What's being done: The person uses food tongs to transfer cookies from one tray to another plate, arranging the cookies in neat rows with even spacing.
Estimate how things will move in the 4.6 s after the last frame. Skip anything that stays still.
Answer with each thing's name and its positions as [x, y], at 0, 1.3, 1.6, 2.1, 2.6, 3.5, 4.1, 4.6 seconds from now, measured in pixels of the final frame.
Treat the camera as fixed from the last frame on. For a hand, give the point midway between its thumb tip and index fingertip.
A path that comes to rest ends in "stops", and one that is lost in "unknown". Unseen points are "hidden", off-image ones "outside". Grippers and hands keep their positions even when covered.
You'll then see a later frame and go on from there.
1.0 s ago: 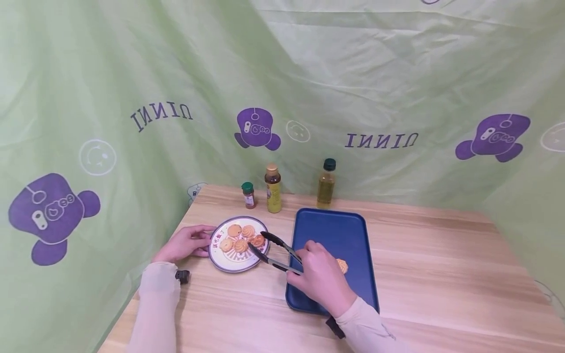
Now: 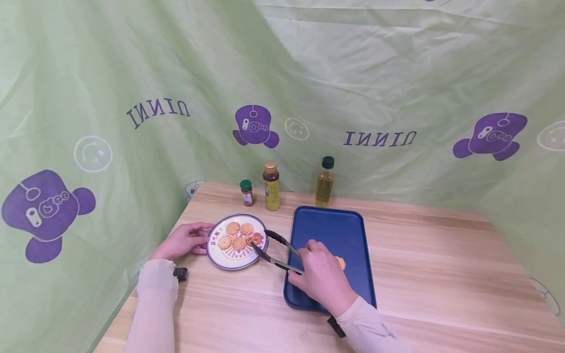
black-tipped metal tongs: [281, 254] [339, 278] [341, 279] [341, 279] [337, 277] [329, 270] [277, 263] [253, 269]
golden flower-shaped cookie: [316, 260] [316, 260] [316, 260] [316, 260] [311, 259] [303, 251] [253, 247] [229, 255]
right hand: [296, 267] [355, 294] [357, 296] [358, 298] [353, 294] [344, 286] [293, 277] [267, 280]

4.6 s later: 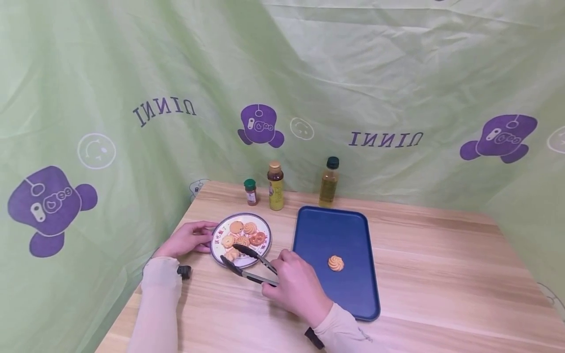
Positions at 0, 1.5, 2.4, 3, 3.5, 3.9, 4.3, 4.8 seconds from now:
black-tipped metal tongs: [257, 269] [306, 263] [363, 287] [365, 285] [359, 278] [324, 265] [287, 261] [273, 263]
golden swirl cookie: [335, 263] [335, 263] [335, 263] [341, 261] [334, 257] [301, 245] [263, 247] [250, 250]
right hand: [271, 280] [319, 280] [377, 304] [380, 305] [372, 297] [339, 280] [301, 275] [285, 273]

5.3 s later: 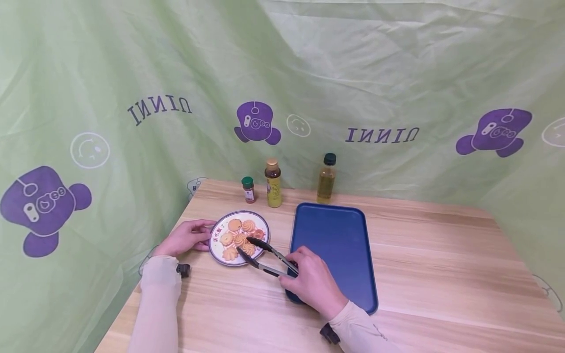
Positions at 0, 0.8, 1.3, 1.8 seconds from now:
black-tipped metal tongs: [271, 260] [289, 254] [343, 237] [410, 242]
right hand: [284, 271] [304, 267] [357, 254] [419, 256]

